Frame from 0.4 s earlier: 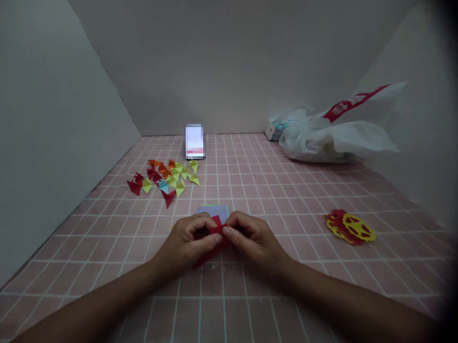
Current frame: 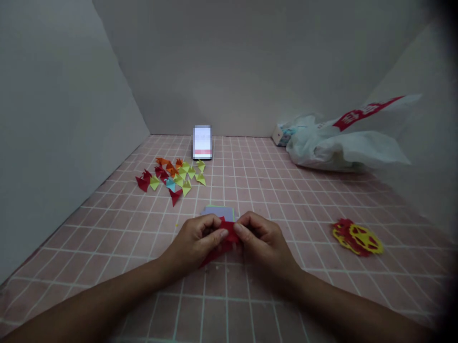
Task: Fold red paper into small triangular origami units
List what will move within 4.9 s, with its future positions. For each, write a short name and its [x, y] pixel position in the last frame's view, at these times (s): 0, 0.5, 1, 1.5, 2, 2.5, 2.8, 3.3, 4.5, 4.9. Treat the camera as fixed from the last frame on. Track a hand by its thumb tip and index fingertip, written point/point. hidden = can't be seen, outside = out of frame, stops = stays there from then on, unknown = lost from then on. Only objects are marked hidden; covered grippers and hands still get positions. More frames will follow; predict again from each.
small folded red paper: [228, 230] [227, 228] [229, 231] [224, 234] [221, 216] [214, 155] [215, 158] [212, 198] [208, 208] [210, 212]
left hand: [229, 230]/[224, 239] [224, 228]/[217, 240] [223, 231]/[217, 240] [222, 233]/[220, 242] [222, 219]/[218, 225] [222, 156]/[220, 152] [218, 156]/[218, 162] [211, 199]/[203, 208] [209, 205]/[206, 207] [212, 211]/[207, 211]
right hand: [234, 225]/[237, 238] [233, 223]/[235, 235] [230, 227]/[235, 243] [223, 228]/[229, 239] [222, 214]/[223, 222] [206, 153]/[208, 151] [210, 152]/[213, 161] [215, 196]/[214, 196] [212, 204]/[215, 207] [214, 206]/[215, 210]

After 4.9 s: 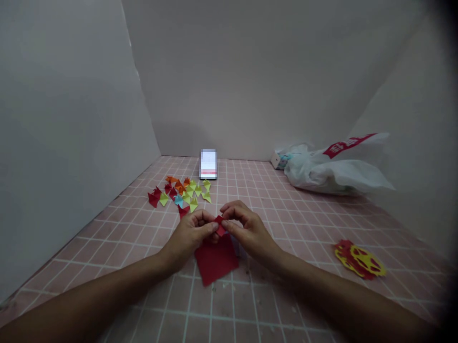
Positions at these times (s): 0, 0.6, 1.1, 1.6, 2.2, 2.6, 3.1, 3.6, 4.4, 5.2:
small folded red paper: [220, 227] [220, 231] [215, 228] [217, 227] [216, 223] stops
left hand: [222, 226]/[216, 226] [225, 227]/[219, 230] [219, 220]/[217, 227] [222, 221]/[216, 226] [219, 219]/[212, 224] [218, 217]/[214, 223] [220, 218]/[216, 223] [222, 223]/[221, 217] [220, 221]/[217, 216] [220, 229]/[221, 220]

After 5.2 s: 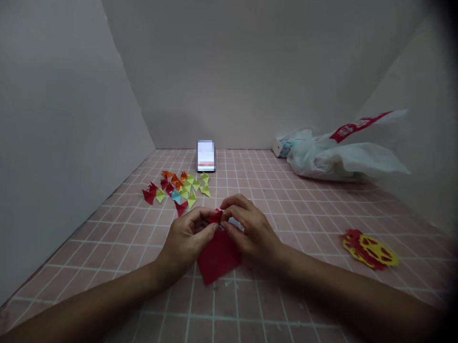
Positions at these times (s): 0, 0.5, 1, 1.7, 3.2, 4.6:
left hand: [219, 226]/[220, 216] [217, 217]/[214, 212] [221, 220]/[217, 214] [218, 219]/[216, 220] [219, 219]/[215, 218] [222, 222]/[215, 219]
right hand: [224, 221]/[224, 228] [226, 213]/[225, 213] [222, 218]/[224, 225] [222, 225]/[222, 233] [222, 221]/[222, 223] [221, 221]/[225, 224]

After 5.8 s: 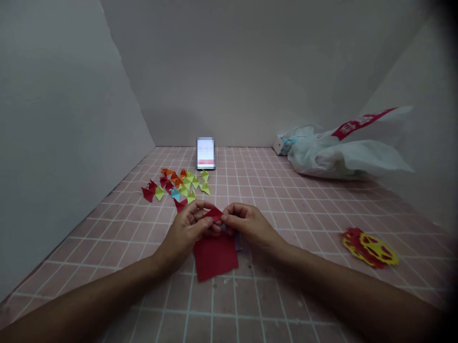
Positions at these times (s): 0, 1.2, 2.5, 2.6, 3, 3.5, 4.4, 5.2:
left hand: [218, 219]/[214, 210] [216, 216]/[208, 203] [218, 216]/[208, 219] [217, 216]/[209, 220] [216, 215]/[207, 219] [220, 218]/[207, 204] [220, 220]/[212, 211] [220, 219]/[217, 217]

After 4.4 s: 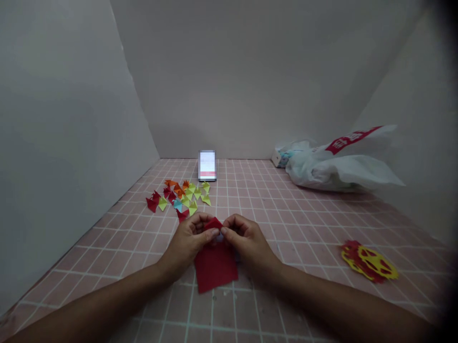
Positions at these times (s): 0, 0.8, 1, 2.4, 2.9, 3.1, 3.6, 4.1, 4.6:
left hand: [220, 230]/[213, 221] [221, 230]/[218, 227] [222, 230]/[216, 226] [218, 225]/[218, 233] [219, 228]/[218, 230] stops
right hand: [220, 230]/[225, 234] [219, 232]/[223, 237] [220, 229]/[226, 238] [224, 235]/[216, 236] [221, 225]/[225, 230] [219, 227]/[223, 231] [221, 230]/[223, 234] stops

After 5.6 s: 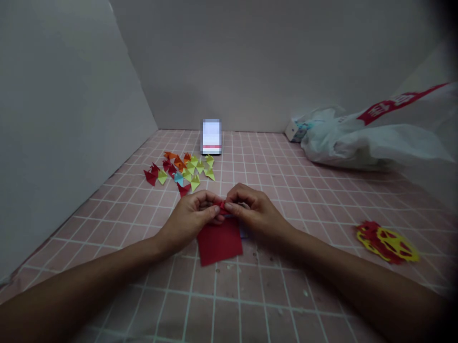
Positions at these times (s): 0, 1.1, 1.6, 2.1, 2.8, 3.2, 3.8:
left hand: [222, 208]/[223, 203] [224, 209]/[219, 199] [222, 206]/[220, 203] [223, 204]/[222, 206] [219, 202]/[216, 206] stops

